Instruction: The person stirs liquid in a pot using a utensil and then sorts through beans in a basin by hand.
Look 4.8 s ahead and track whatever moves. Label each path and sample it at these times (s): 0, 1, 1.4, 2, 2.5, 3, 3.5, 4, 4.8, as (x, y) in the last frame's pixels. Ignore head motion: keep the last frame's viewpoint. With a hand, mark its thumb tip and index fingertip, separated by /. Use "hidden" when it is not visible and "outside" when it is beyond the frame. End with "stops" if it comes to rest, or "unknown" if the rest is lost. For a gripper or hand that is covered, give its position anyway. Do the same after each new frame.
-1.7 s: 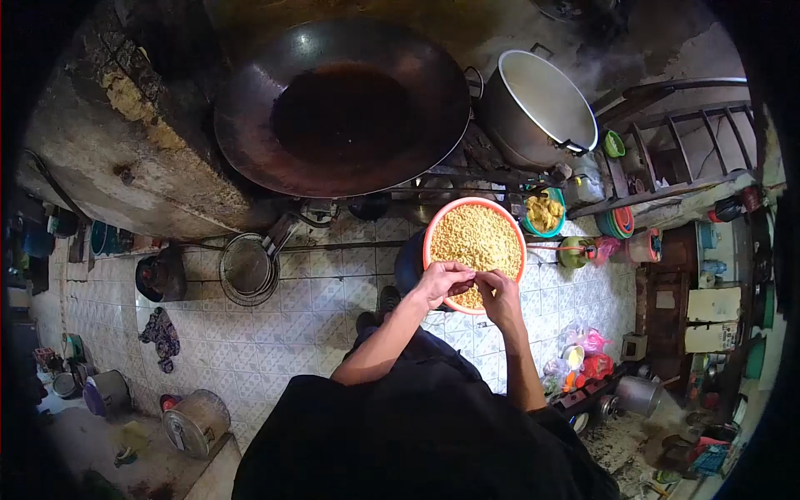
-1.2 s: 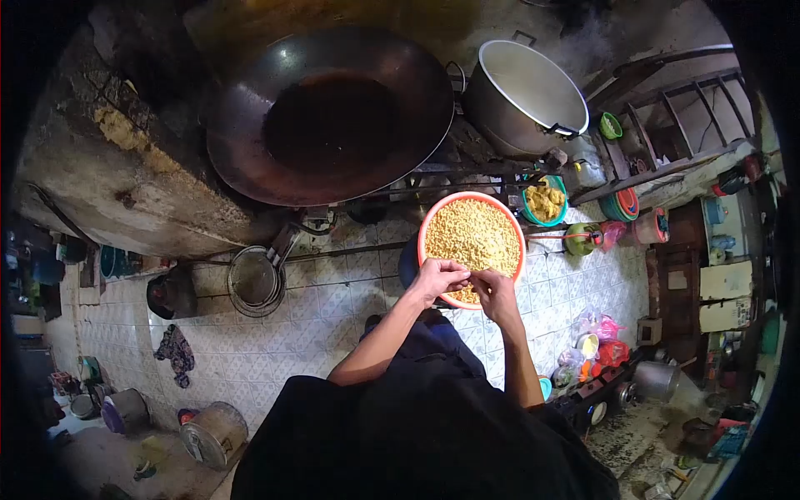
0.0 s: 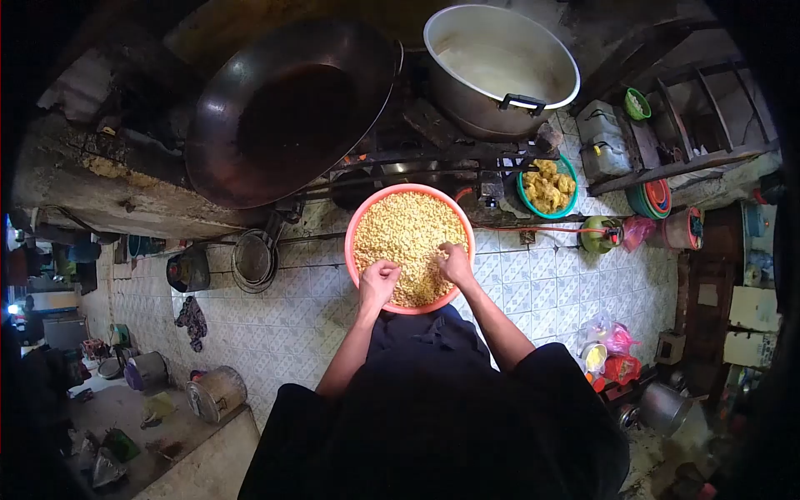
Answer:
left hand: (396, 271)/(394, 267) (402, 247)/(403, 243) (409, 245)/(408, 243) (400, 249)/(401, 246) (407, 252)/(407, 248) (406, 251)/(408, 247) (406, 250)/(408, 245) (406, 252)/(408, 248) (408, 257)/(409, 254)
right hand: (437, 257)/(441, 247) (420, 251)/(425, 247) (415, 247)/(416, 239) (407, 247)/(407, 248) (413, 251)/(410, 252) (413, 251)/(412, 254) (414, 250)/(411, 252) (412, 253)/(410, 256) (415, 259)/(412, 260)

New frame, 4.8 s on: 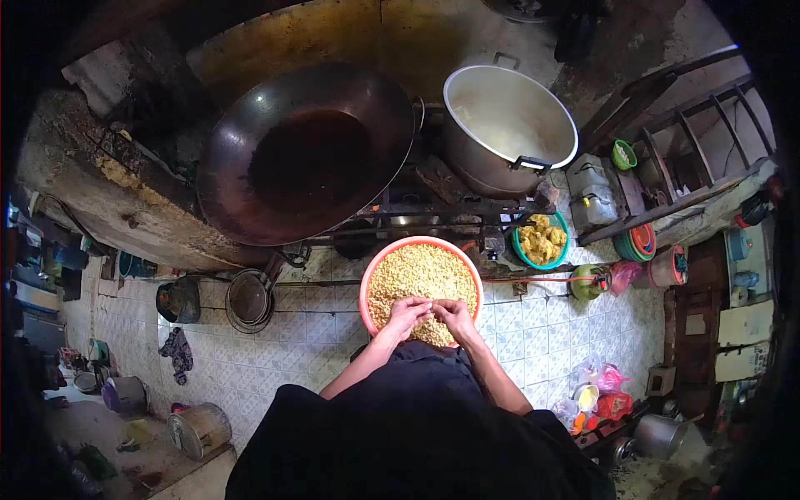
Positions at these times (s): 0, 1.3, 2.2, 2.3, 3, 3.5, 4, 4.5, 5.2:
left hand: (428, 304)/(429, 301) (410, 306)/(410, 307) (411, 311)/(408, 305) (416, 310)/(415, 304) (401, 308)/(401, 306) (390, 303)/(390, 298) (401, 289)/(401, 285) (410, 293)/(408, 293) (407, 283)/(402, 273)
right hand: (435, 306)/(432, 307) (449, 308)/(452, 307) (446, 306)/(449, 306) (438, 310)/(440, 308) (414, 307)/(418, 302) (414, 286)/(417, 285) (435, 298)/(436, 296) (430, 302)/(429, 295) (449, 307)/(450, 300)

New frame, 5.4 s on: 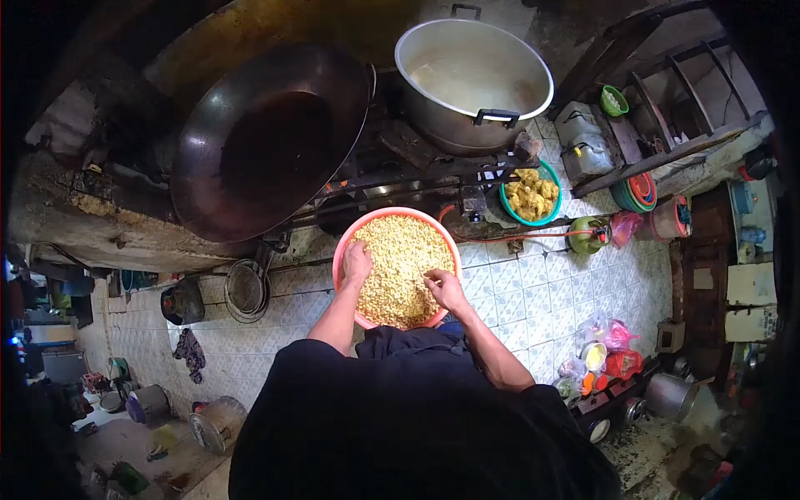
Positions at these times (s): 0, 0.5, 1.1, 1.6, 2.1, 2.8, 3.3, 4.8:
left hand: (368, 250)/(365, 243) (378, 267)/(376, 267) (381, 280)/(382, 279) (390, 276)/(390, 281) (391, 273)/(388, 283) (396, 280)/(397, 271) (392, 273)/(391, 271) (398, 271)/(397, 271)
right hand: (426, 280)/(428, 274) (429, 279)/(432, 275) (427, 262)/(427, 262) (399, 274)/(400, 276) (393, 281)/(392, 277) (402, 274)/(403, 275) stops

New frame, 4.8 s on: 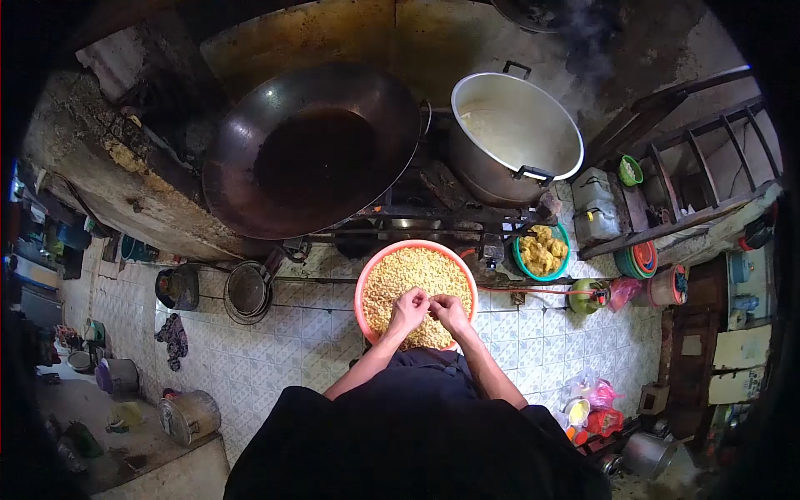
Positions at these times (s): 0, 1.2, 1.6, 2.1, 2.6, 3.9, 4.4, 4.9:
left hand: (426, 299)/(424, 299) (401, 302)/(397, 300) (419, 300)/(419, 295) (431, 301)/(429, 296) (443, 307)/(441, 304) (581, 424)/(579, 423) (552, 422)/(550, 420) (561, 422)/(559, 420)
right hand: (430, 303)/(428, 305) (441, 308)/(442, 306) (429, 307)/(428, 296) (431, 306)/(434, 297) (441, 314)/(443, 309) (572, 442)/(570, 445) (571, 451)/(568, 453) (554, 429)/(549, 430)

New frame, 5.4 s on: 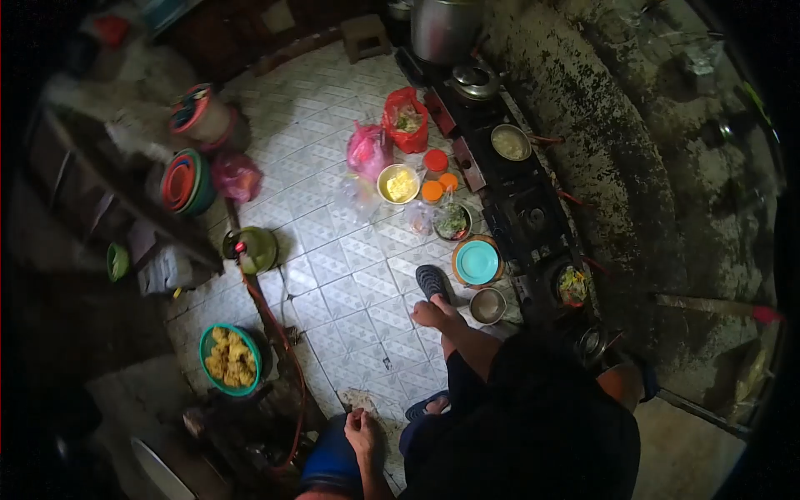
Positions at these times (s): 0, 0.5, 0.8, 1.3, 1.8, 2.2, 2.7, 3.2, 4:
pink basin of soybeans: (322, 496) (322, 496) (322, 496) (322, 496) (322, 496) (322, 496) (322, 496) outside outside
left hand: (365, 413)/(363, 412) outside outside outside outside outside outside outside outside
right hand: (410, 315)/(416, 314) (352, 460)/(357, 452) outside outside outside outside outside outside/(311, 499) outside

